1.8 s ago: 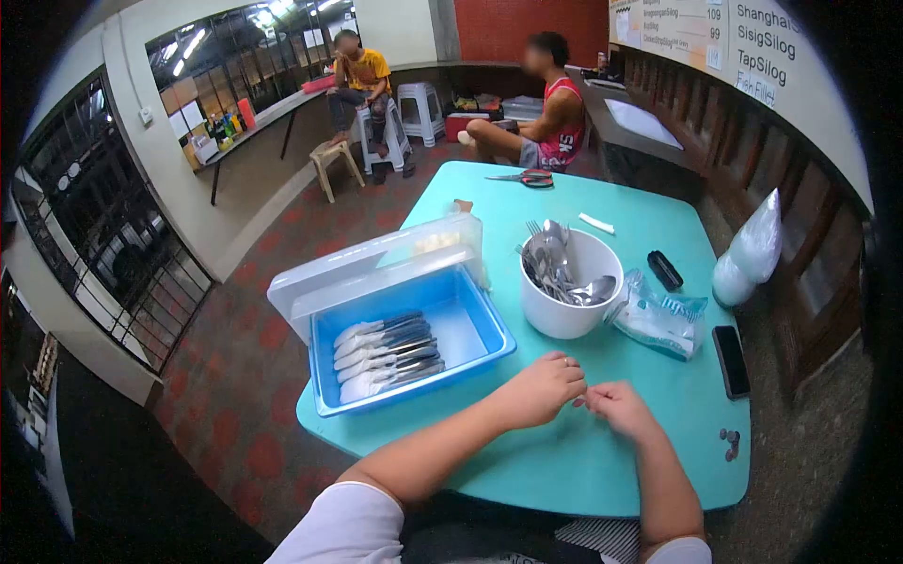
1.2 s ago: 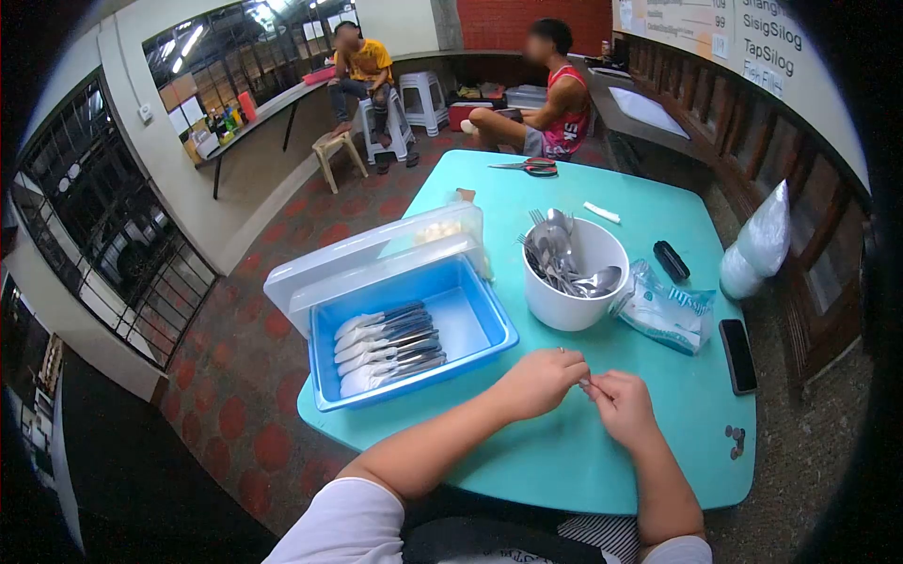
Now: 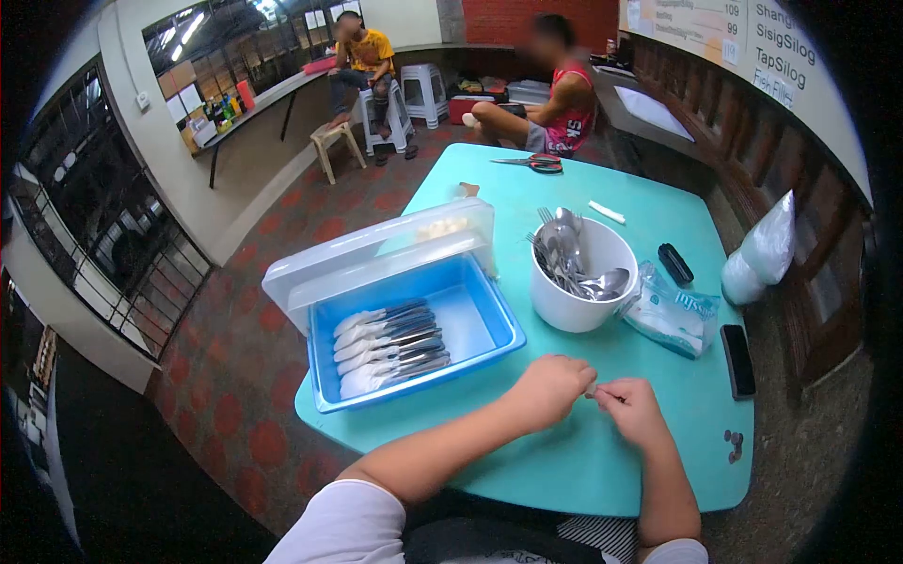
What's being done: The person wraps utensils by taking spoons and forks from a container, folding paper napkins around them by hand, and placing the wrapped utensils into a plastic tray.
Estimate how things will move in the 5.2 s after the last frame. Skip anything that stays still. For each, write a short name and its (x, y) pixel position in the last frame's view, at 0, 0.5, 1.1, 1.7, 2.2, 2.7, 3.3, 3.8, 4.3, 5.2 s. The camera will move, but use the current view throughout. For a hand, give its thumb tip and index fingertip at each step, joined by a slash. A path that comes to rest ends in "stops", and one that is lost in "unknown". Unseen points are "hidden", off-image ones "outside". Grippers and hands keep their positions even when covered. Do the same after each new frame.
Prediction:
napkin-wrapped utensil set: (593, 391) (570, 327) (378, 331) (381, 365) stops
left hand: (581, 395)/(583, 387) (589, 388)/(605, 357) (588, 451)/(606, 422) (595, 453)/(614, 414) (596, 451)/(613, 414) (601, 471)/(626, 463) (604, 430)/(632, 420) (603, 424)/(629, 415) (600, 422)/(621, 412) (592, 395)/(606, 391)
right hand: (596, 399)/(600, 403) (579, 343)/(580, 345) (371, 331)/(373, 328) (377, 366)/(376, 358) (383, 367)/(379, 357) (724, 381)/(736, 398) unknown

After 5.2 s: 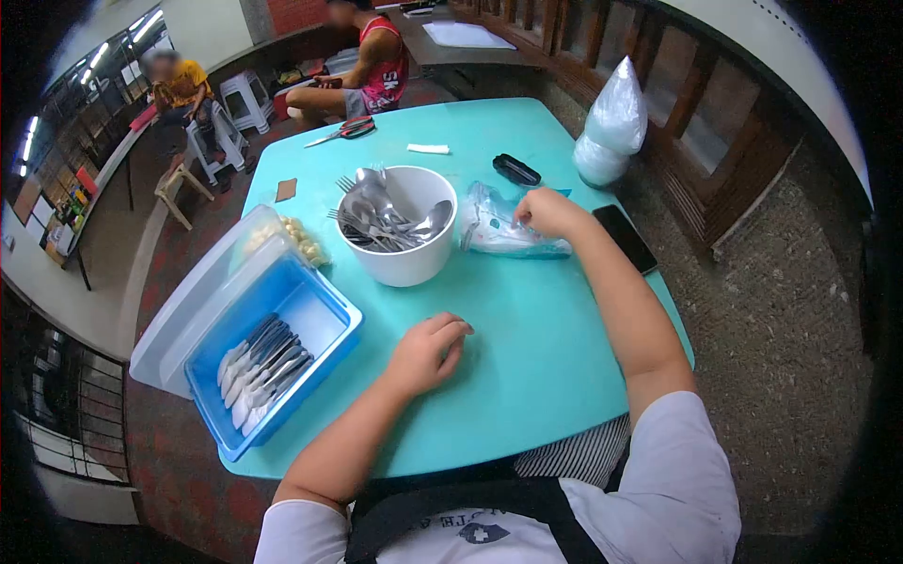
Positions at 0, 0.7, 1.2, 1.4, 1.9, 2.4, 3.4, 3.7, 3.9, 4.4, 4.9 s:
white paper napkin: hidden hidden (517, 217) (549, 177) (477, 417) (461, 354) (470, 373) (462, 373) (464, 371) (463, 367) (468, 374)
left hand: (454, 341)/(467, 332) (456, 349)/(467, 339) (461, 353)/(469, 341) (463, 355)/(473, 342) (502, 438)/(467, 356) (417, 330)/(416, 316) (421, 353)/(413, 336) (410, 348)/(410, 340) (409, 353)/(411, 344) (413, 352)/(405, 341) (403, 368)/(418, 359)
right hand: (529, 227)/(516, 222) (529, 234)/(510, 229) (522, 214)/(520, 208) (596, 139)/(594, 133) (513, 428)/(498, 419) (518, 296)/(498, 274) (492, 340)/(490, 328) (497, 323)/(498, 312) (495, 319)/(497, 306) (494, 329)/(496, 309) (514, 324)/(497, 327)

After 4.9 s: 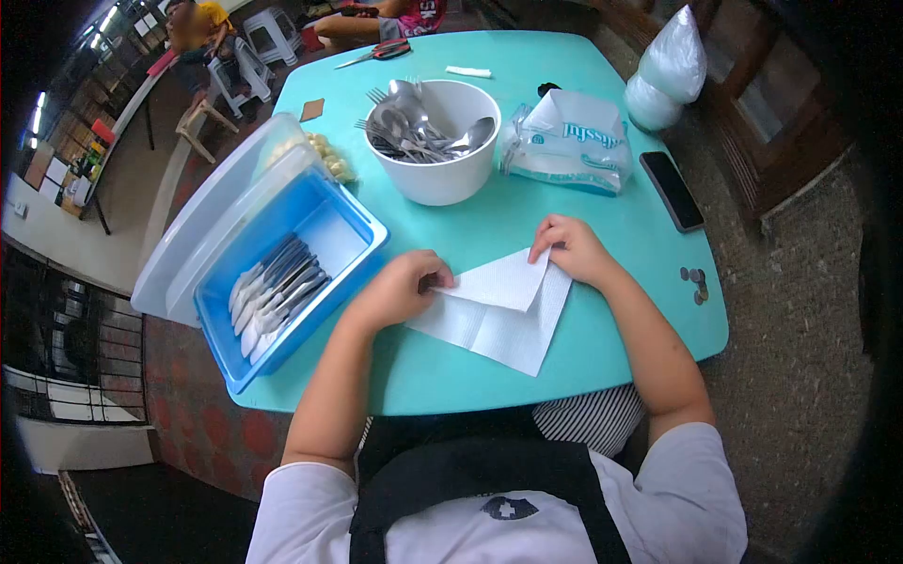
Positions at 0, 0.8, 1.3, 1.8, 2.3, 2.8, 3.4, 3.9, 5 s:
left hand: (428, 295)/(446, 285) (432, 298)/(445, 294) (432, 306)/(450, 299) (433, 306)/(467, 284) (443, 316)/(469, 281) (436, 318)/(470, 280) (393, 344)/(407, 301) (413, 323)/(424, 276) (485, 314)/(479, 267)
right hand: (554, 257)/(535, 258) (559, 258)/(538, 258) (556, 261)/(542, 265) (558, 261)/(543, 264) (547, 266)/(531, 263) (538, 291)/(550, 249) (543, 289)/(557, 245) (541, 292)/(557, 245) (530, 304)/(556, 246)

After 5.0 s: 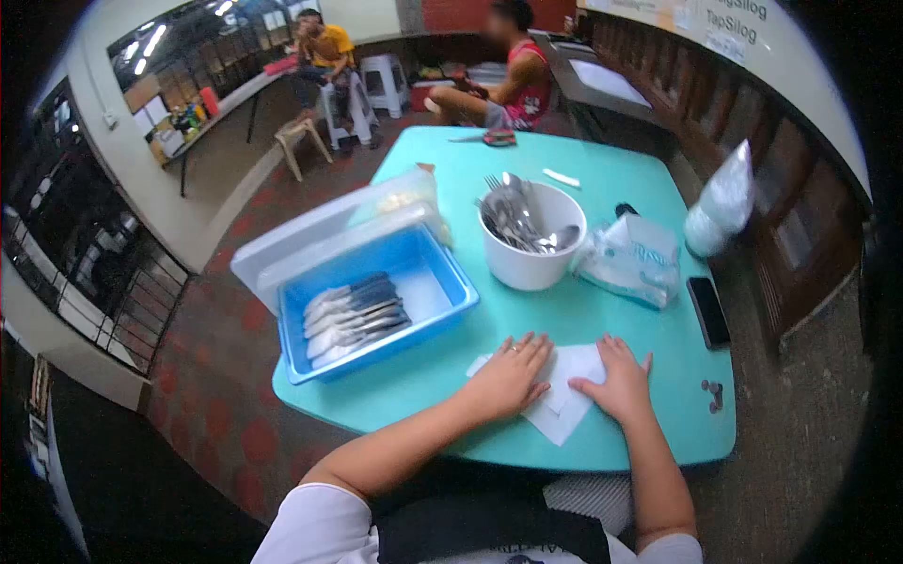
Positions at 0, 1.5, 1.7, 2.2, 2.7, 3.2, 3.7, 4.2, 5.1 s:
metal spoon: (557, 238) (557, 238) (557, 238) (535, 229) (532, 315) (593, 518) (589, 550) (593, 547) (564, 475)
left hand: (537, 384)/(542, 345) (577, 382)/(596, 350) (576, 363)/(586, 337) (573, 349)/(586, 353) (570, 360)/(577, 358) (571, 346)/(582, 353) (571, 353)/(582, 357) (572, 353)/(582, 358) (565, 338)/(579, 354)
right hand: (575, 384)/(605, 342) (598, 371)/(607, 341) (596, 279)/(597, 272) (523, 228)/(532, 227) (541, 323)/(541, 315) (612, 498)/(610, 499) (589, 558)/(582, 554) (587, 555)/(588, 544) (580, 460)/(588, 454)

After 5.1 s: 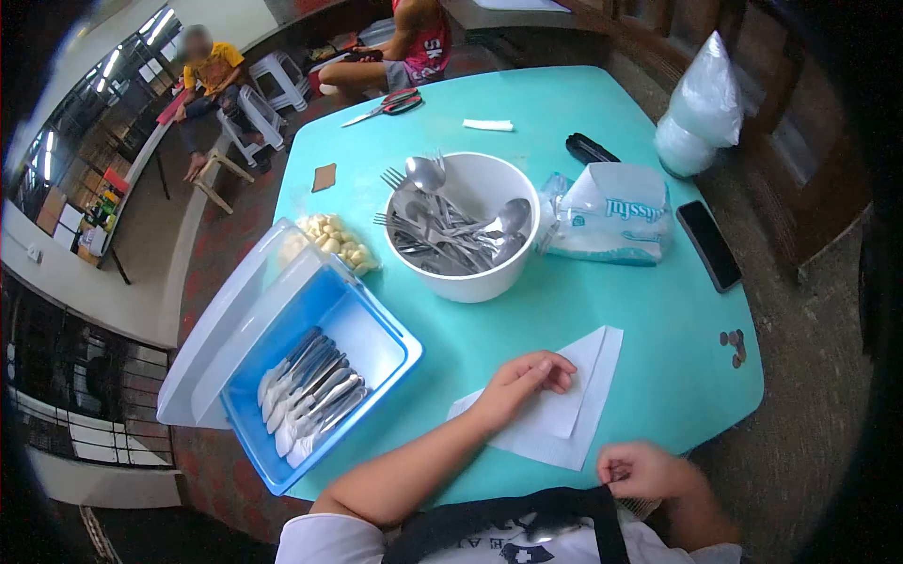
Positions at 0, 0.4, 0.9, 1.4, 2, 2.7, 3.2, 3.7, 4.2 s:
metal spoon: (581, 516) (591, 380) (579, 397) (600, 155) (434, 198) (416, 253) stops
metal fork: (420, 237) (420, 237) (420, 237) (420, 237) (420, 237) (441, 239) (449, 235) (455, 105) (410, 156)
left hand: (547, 364)/(570, 371) (559, 394)/(570, 343) (554, 369)/(561, 369) (528, 360)/(561, 386) unknown
right hand: (597, 499)/(605, 488) (618, 390)/(612, 399) (606, 404)/(602, 413) (603, 158)/(600, 173) (452, 222)/(453, 216) (470, 229)/(468, 221) (463, 243)/(465, 240) (444, 125)/(439, 137) (410, 195)/(421, 167)

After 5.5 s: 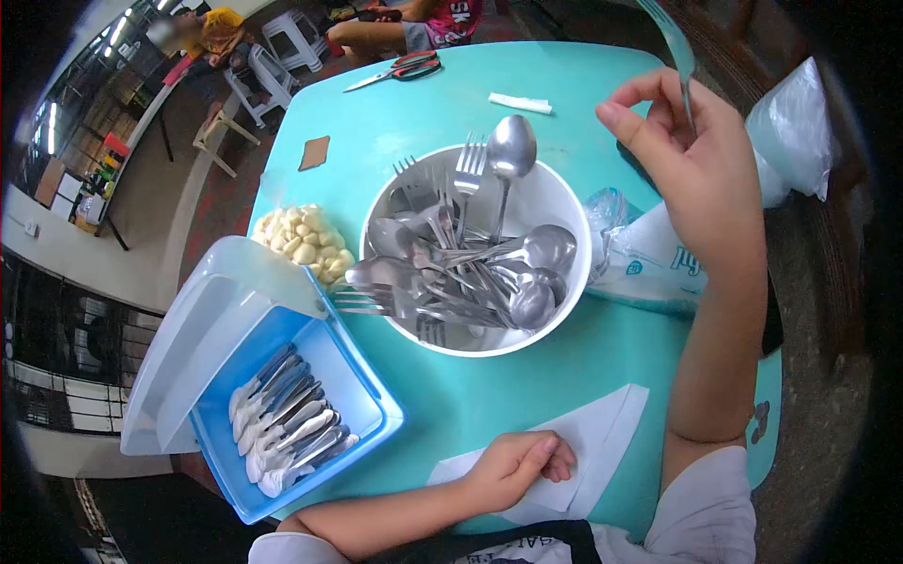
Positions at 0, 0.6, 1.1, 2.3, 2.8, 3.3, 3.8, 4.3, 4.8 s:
metal fork: (684, 78) (710, 100) (798, 179) (727, 119) (738, 150) (457, 213) (439, 226) (429, 238) hidden
left hand: (549, 441)/(567, 463) (550, 442)/(567, 466) (548, 443)/(568, 463) (548, 443)/(568, 459) (550, 442)/(570, 458) (563, 443)/(574, 458) (577, 454)/(577, 458) (582, 458)/(578, 461) (582, 461)/(578, 461)
right hand: (614, 121)/(623, 109) (724, 155)/(698, 99) (801, 111)/(790, 75) (737, 128)/(740, 126) (693, 143)/(703, 145) (472, 228)/(483, 214) (473, 259)/(469, 245) (463, 259)/(463, 244) (463, 231)/(465, 218)

